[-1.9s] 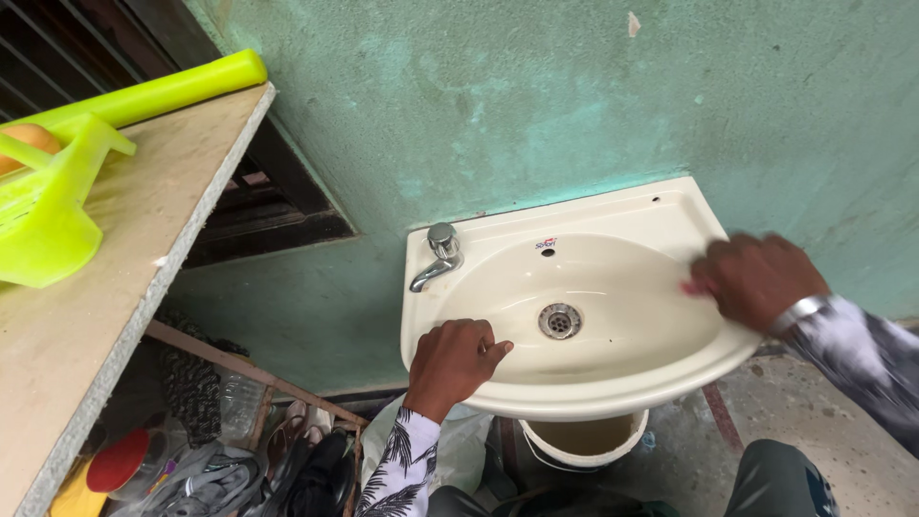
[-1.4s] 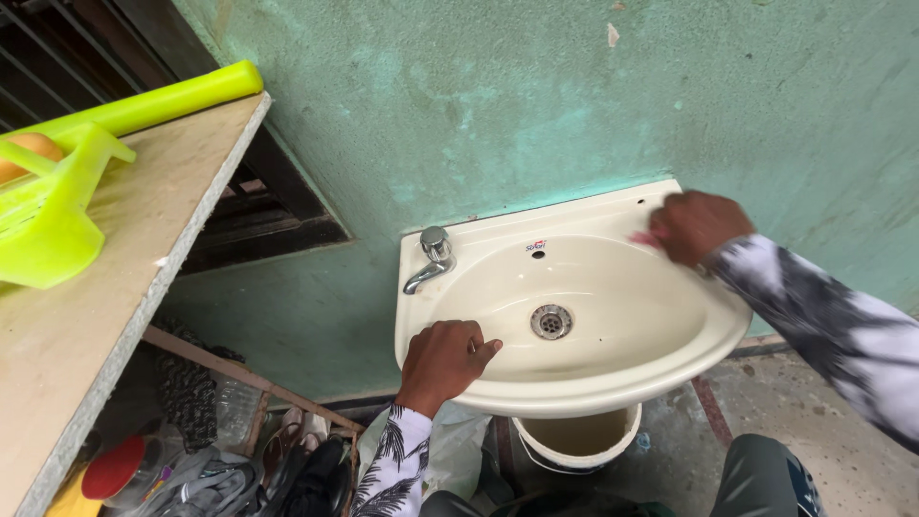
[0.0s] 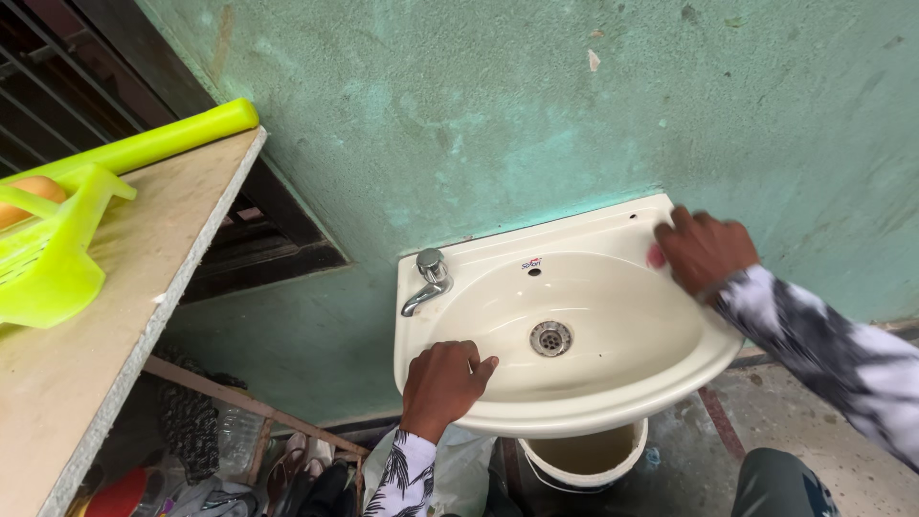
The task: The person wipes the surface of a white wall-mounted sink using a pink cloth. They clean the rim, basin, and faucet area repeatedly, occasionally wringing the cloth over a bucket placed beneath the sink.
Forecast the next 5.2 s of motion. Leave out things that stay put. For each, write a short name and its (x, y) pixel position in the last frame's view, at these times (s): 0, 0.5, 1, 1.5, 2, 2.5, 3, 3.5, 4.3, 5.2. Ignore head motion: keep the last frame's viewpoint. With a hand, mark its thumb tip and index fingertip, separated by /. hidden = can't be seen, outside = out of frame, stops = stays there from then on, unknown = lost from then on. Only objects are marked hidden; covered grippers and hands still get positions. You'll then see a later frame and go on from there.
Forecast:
pink cloth: (656, 256) (642, 200) (658, 265) (639, 221) (626, 212) (681, 316) (677, 287) (673, 258) (673, 319) (643, 248)
right hand: (667, 258)/(671, 256) (658, 214)/(660, 200) (684, 278)/(670, 273) (653, 223)/(655, 205) (649, 218)/(641, 207) (701, 331)/(670, 319) (652, 269)/(650, 253) (684, 276)/(673, 241) (676, 322)/(684, 323) (658, 247)/(656, 243)

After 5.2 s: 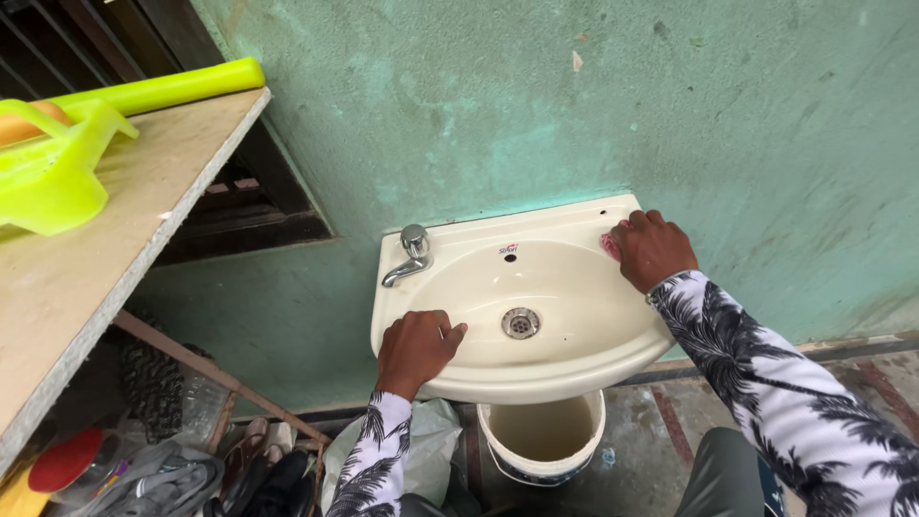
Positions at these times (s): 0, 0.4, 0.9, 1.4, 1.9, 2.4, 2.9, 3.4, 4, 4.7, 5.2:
pink cloth: (610, 243) (609, 242) (601, 222) (634, 262) (649, 278) (618, 224) (664, 306) (510, 250) (592, 259) (468, 253) (588, 260)
right hand: (624, 242)/(622, 240) (610, 256)/(615, 245) (598, 225)/(605, 217) (629, 276)/(632, 271) (654, 283)/(651, 277) (626, 226)/(622, 222) (667, 309)/(660, 304) (520, 253)/(511, 253) (606, 260)/(588, 250) (486, 261)/(467, 252) (593, 262)/(593, 265)

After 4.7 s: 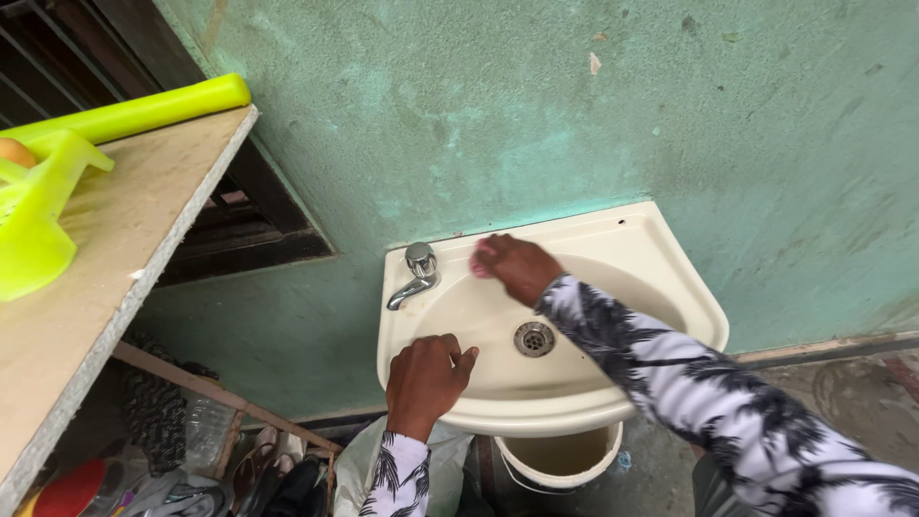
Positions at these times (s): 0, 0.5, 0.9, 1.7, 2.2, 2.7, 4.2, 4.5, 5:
pink cloth: (481, 261) (611, 268) (616, 277) (642, 311) hidden hidden hidden hidden hidden
right hand: (500, 269)/(479, 261) (617, 271)/(616, 274) (613, 279)/(630, 277) (641, 312)/(649, 301) (563, 283)/(554, 272) (554, 309)/(553, 304) (534, 306)/(533, 299) (554, 282)/(551, 278) (560, 302)/(552, 295)

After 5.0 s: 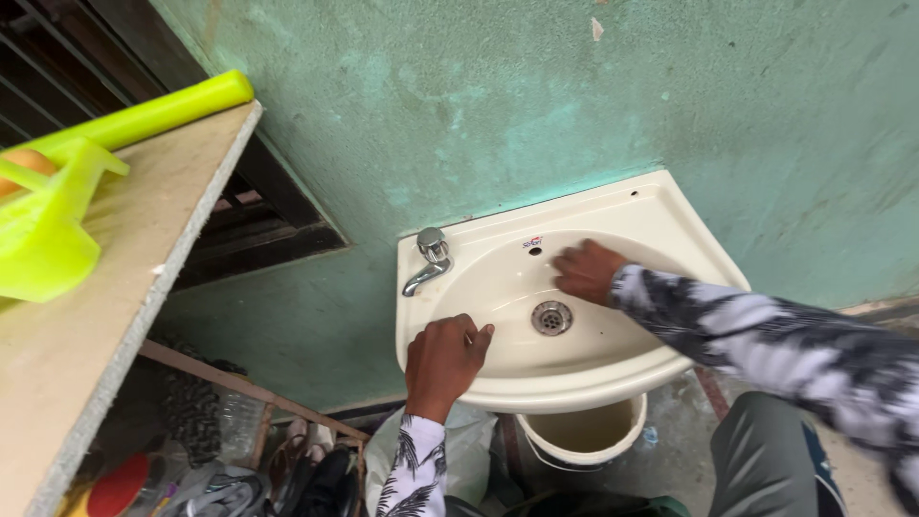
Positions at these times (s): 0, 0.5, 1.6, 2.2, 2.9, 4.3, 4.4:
pink cloth: hidden hidden (630, 319) (648, 321) (656, 327) (625, 332) (595, 341)
right hand: (575, 285)/(567, 279) (656, 275)/(650, 268) (633, 313)/(621, 297) (629, 326)/(633, 322) (627, 336)/(643, 337) (629, 327)/(634, 330) (590, 346)/(594, 348)

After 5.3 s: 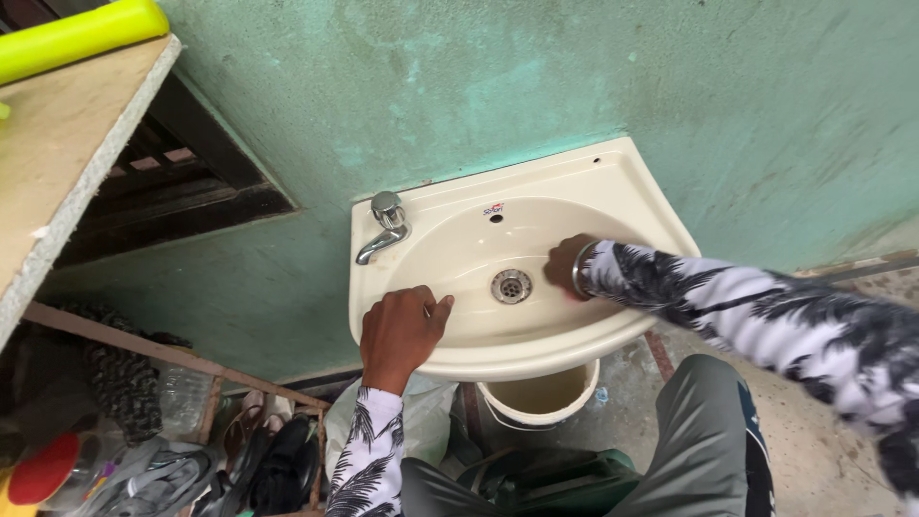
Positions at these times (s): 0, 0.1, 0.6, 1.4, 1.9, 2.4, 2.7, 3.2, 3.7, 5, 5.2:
pink cloth: (573, 294) (576, 308) (596, 304) (633, 292) (581, 312) (491, 327) (522, 317) (560, 307) (460, 328) (525, 322) (439, 333)
left hand: (450, 302)/(433, 320) (450, 302)/(431, 320) (449, 303)/(430, 321) (450, 304)/(431, 321) (449, 303)/(432, 321) (448, 294)/(435, 310) (493, 314)/(481, 296) (562, 319)/(552, 308) (435, 330)/(443, 324) (504, 334)/(531, 321) (442, 315)/(434, 309)
right hand: (575, 289)/(575, 286) (574, 306)/(578, 310) (592, 295)/(595, 292) (633, 293)/(636, 294) (582, 321)/(570, 323) (497, 343)/(473, 323) (530, 336)/(518, 318) (574, 316)/(568, 299) (583, 287)/(592, 275) (579, 297)/(590, 285) (578, 301)/(591, 289)

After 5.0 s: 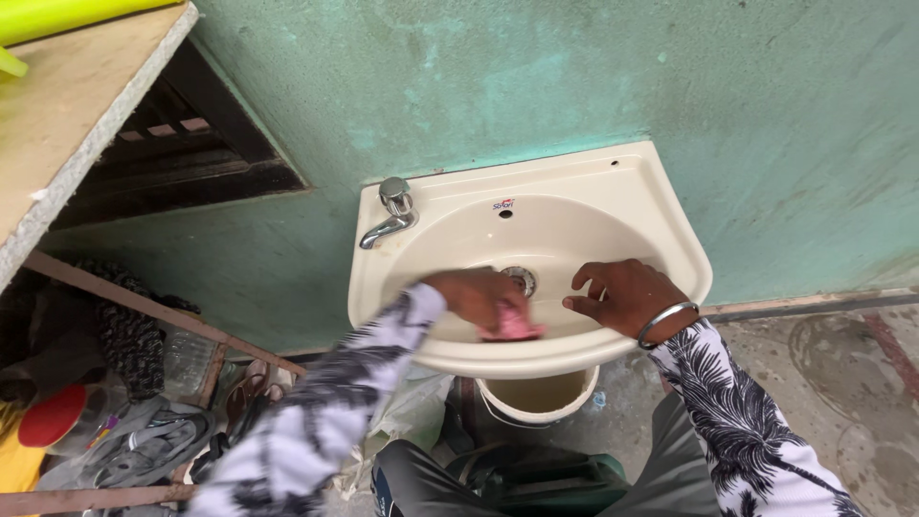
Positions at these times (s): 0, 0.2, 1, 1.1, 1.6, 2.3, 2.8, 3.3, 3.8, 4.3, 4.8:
pink cloth: (513, 325) (425, 327) (447, 304) (449, 302) (461, 290) hidden hidden (462, 311) (488, 291) (455, 295) hidden
left hand: (490, 335)/(520, 324) (430, 309)/(422, 303) (434, 274)/(431, 281) (444, 291)/(440, 291) (461, 292)/(453, 282) (492, 274)/(487, 276) (465, 271)/(463, 275) (470, 312)/(466, 311) (489, 298)/(480, 295) (453, 286)/(450, 287) (441, 278)/(438, 285)

